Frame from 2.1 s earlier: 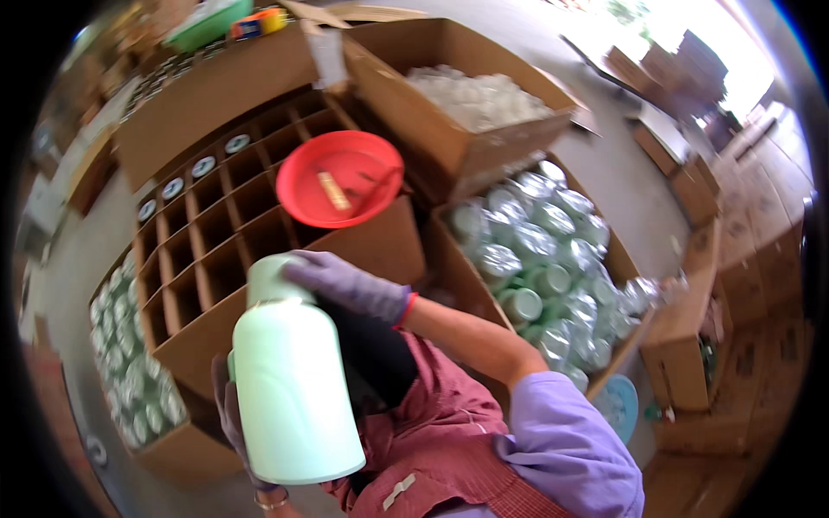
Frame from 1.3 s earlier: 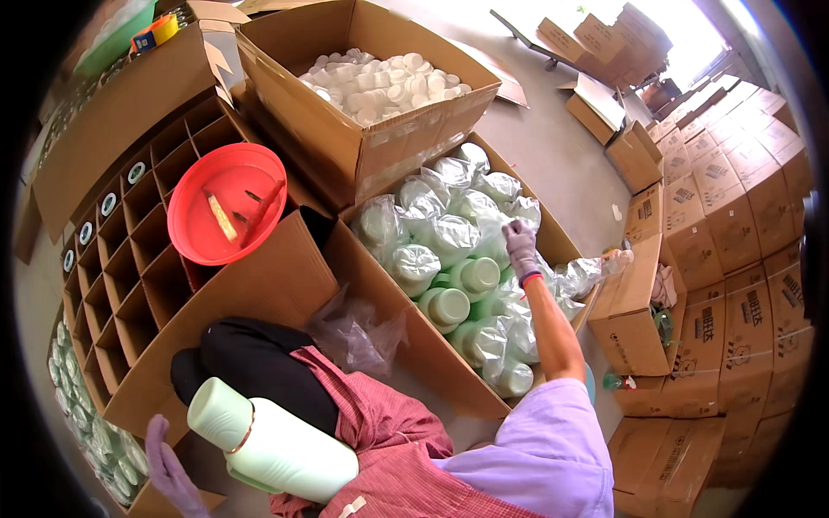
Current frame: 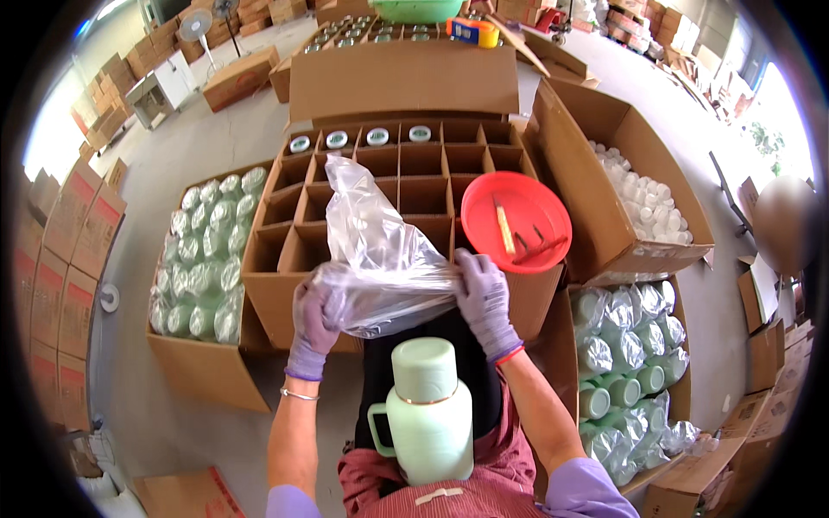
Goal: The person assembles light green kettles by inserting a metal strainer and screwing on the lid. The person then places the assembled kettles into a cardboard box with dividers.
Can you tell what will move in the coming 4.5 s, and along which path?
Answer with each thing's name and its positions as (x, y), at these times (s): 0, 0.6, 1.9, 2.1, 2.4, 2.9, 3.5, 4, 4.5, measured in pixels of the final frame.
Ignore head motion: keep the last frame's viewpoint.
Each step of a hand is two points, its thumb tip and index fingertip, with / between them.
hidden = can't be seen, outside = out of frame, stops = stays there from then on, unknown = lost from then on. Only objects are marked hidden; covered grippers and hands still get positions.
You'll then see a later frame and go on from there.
light green kettle with handle: (429, 431) (429, 431) (676, 431) (673, 403) (681, 403) (675, 404) (675, 404) (675, 404) hidden
light green cup lid: (424, 368) (424, 368) (688, 422) (684, 390) (693, 386) (679, 395) hidden hidden hidden
clear plastic bag: (376, 259) (439, 413) (681, 425) (678, 396) (689, 392) (677, 401) (677, 401) (677, 401) hidden
light green kettle with handle: (582, 405) (582, 405) (582, 405) (582, 405) (582, 405) (582, 405) (582, 405) (579, 398) (619, 395)
light green cup lid: (595, 403) (595, 403) (595, 403) (595, 403) (595, 403) (595, 403) (616, 376) (485, 203) (495, 215)
left hand: (343, 295)/(336, 269) (394, 501)/(397, 475) (474, 405)/(481, 413) (476, 407)/(484, 417) (476, 407)/(487, 416) (472, 411)/(485, 420) (564, 420)/(579, 381) (494, 220)/(501, 196) (609, 440)/(624, 357)
right hand: (457, 275)/(458, 253) (497, 481)/(490, 471) (659, 430)/(666, 427) (658, 415)/(663, 414) (665, 415)/(672, 414) (646, 403)/(661, 391) (614, 376)/(624, 359) (571, 412)/(590, 387) (610, 399)/(655, 359)

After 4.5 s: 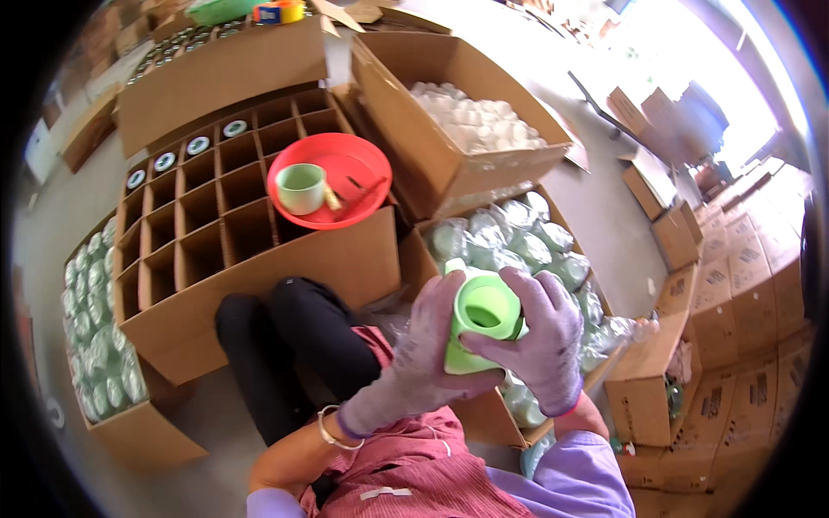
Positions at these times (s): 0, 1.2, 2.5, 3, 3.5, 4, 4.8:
light green kettle with handle: (482, 321) (170, 306) (200, 318) (188, 320) (188, 327) (195, 349) (198, 354)
knife with pale handle: (330, 197) (281, 241) (239, 326) (264, 335) (287, 342) (289, 393) (301, 439)
left hand: (492, 371)/(464, 279) (225, 337)/(183, 283) (234, 347)/(196, 297) (246, 353)/(213, 307) (264, 361)/(255, 334) (266, 389)/(230, 385) (262, 388)/(209, 395)
right hand: (470, 328)/(505, 271) (305, 266)/(286, 239) (255, 338)/(266, 334) (273, 345)/(275, 334) (315, 356)/(318, 350) (295, 405)/(306, 398) (261, 430)/(270, 452)

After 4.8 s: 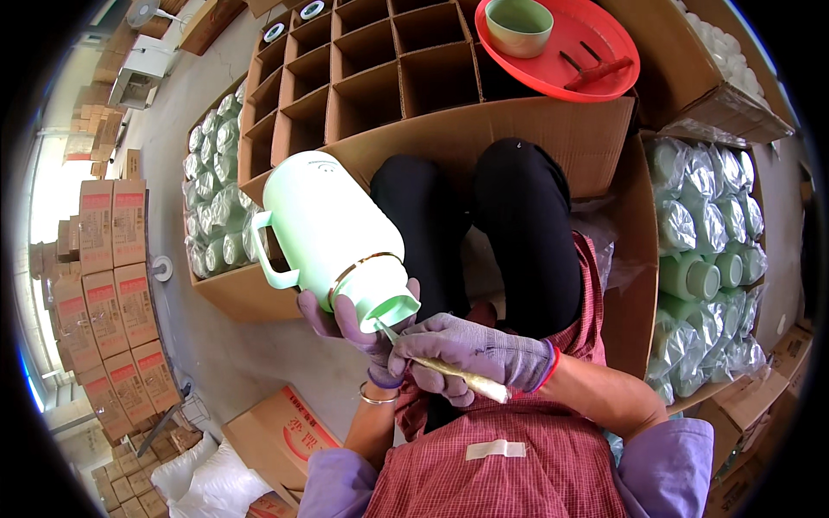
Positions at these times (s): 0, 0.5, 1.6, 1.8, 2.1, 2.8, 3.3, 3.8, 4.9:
light green kettle with handle: (337, 233) (332, 240) (316, 238) (287, 247) (319, 179) (442, 326) (439, 319) (439, 319) (497, 229)
knife with pale handle: (447, 368) (411, 377) (391, 343) (551, 74) (582, 22) stops
green base cap with black center: hidden hidden hidden hidden hidden (440, 272) (435, 253) (392, 147) (404, 49)
left hand: (416, 283)/(340, 293) (411, 277)/(334, 295) (394, 260)/(309, 250) (357, 271)/(260, 253) (306, 301)/(286, 267) (356, 265)/(400, 240) (323, 283)/(375, 228) (342, 189)/(386, 151) (436, 240)/(457, 164)
right hand: (399, 343)/(399, 372) (397, 326)/(378, 367) (407, 345)/(379, 303) (529, 96)/(540, 41) (467, 91)/(471, 43) (512, 296)/(499, 248) (538, 240)/(534, 192) (423, 193)/(396, 103) outside

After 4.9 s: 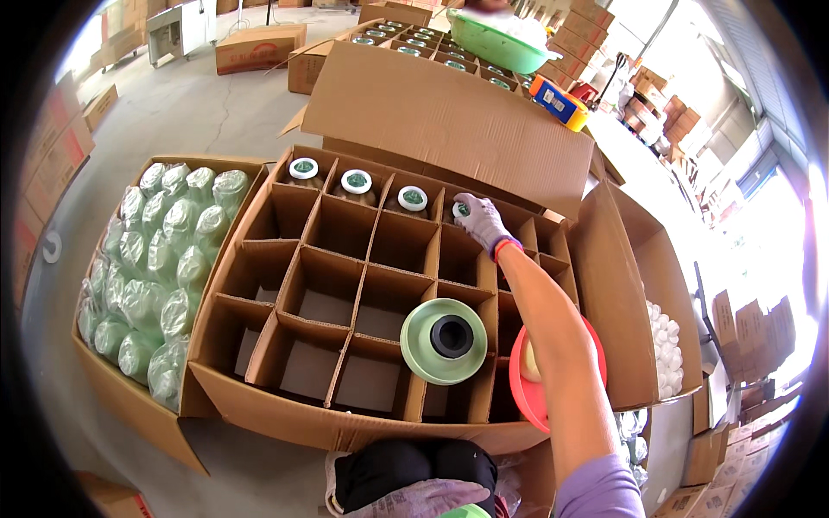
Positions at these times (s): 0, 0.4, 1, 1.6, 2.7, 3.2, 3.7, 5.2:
light green kettle with handle: (464, 513) outside outside outside outside outside outside outside
green base cap with black center: (444, 341) (444, 341) (444, 341) (444, 341) (444, 341) (426, 351) (502, 490) outside
silver glass flask liner: (462, 211) (500, 251) outside outside outside outside outside hidden
left hand: outside/(480, 496) (369, 397)/(401, 360) (378, 512)/(382, 448) outside outside (404, 473)/(399, 428) outside/(530, 509) outside
right hand: (453, 216)/(456, 196) (529, 266)/(553, 190) outside/(497, 505) outside outside (446, 366)/(421, 342) (509, 488)/(490, 452) outside

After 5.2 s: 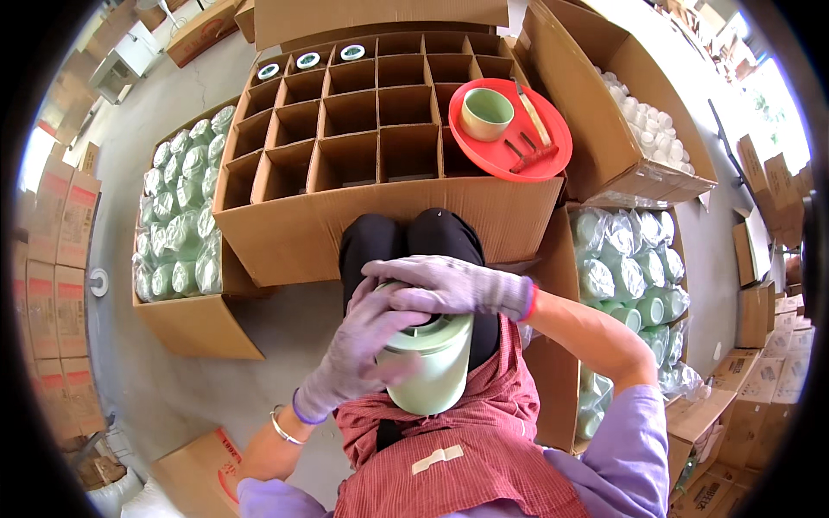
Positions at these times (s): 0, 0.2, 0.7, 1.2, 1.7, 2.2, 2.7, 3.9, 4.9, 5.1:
light green kettle with handle: (425, 363) (455, 357) (467, 353) (445, 306) (437, 267) (358, 276) (361, 276) (402, 344) (326, 283) (330, 282)
light green cup lid: (627, 319) (627, 319) (627, 319) (627, 319) (627, 319) (627, 319) (627, 319) (627, 319) (611, 319) (643, 312)
red two-pronged wrench: (532, 157) (532, 157) (532, 157) (532, 157) (532, 157) (519, 162) (494, 245) (529, 154) stops
green base cap with black center: (422, 321) (479, 332) (541, 350) (534, 302) (546, 264) (390, 222) (401, 246) (412, 302) hidden hidden
left hand: (412, 354)/(414, 307) (391, 315)/(394, 286) (423, 339)/(429, 322) (406, 279)/(417, 276) (455, 307)/(457, 290) (306, 250)/(321, 259) (322, 236)/(333, 253) (368, 363)/(376, 323) (327, 335)/(316, 306) (316, 325)/(321, 299)
right hand: (400, 306)/(379, 276) (476, 346)/(476, 284) (528, 296)/(504, 275) (520, 270)/(506, 233) (524, 202)/(479, 201) (530, 162)/(526, 151) (480, 250)/(472, 234) (579, 163)/(575, 152) (615, 334)/(616, 306) (633, 334)/(633, 303)

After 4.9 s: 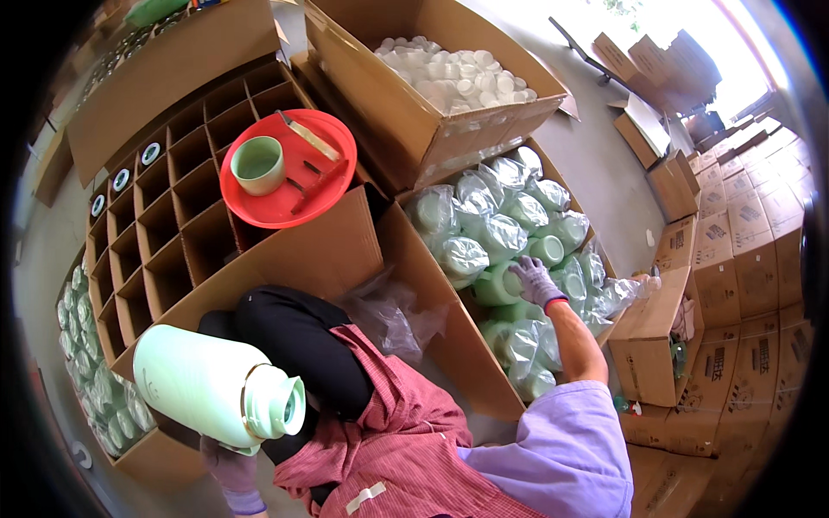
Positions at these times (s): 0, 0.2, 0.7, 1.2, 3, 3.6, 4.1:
light green kettle with handle: (214, 386) (214, 385) (203, 353) (254, 432) (180, 311) (172, 330) (229, 419)
light green cup lid: (512, 280) (541, 260) (292, 360) (254, 309) (300, 164) (275, 164) (227, 293)
white plastic stopper: hidden hidden hidden hidden (257, 242) (226, 269) hidden
left hand: (233, 433)/(215, 411) (219, 430)/(215, 404) (213, 404)/(214, 380) (199, 420)/(182, 377) (212, 370)/(218, 362) (198, 383)/(204, 378) (219, 406)/(196, 380)
right hand: (523, 291)/(511, 264) (542, 284)/(526, 256) (311, 395)/(291, 347) (231, 287)/(222, 286) (251, 251)/(259, 236) (274, 186)/(284, 118) (228, 272)/(208, 284)

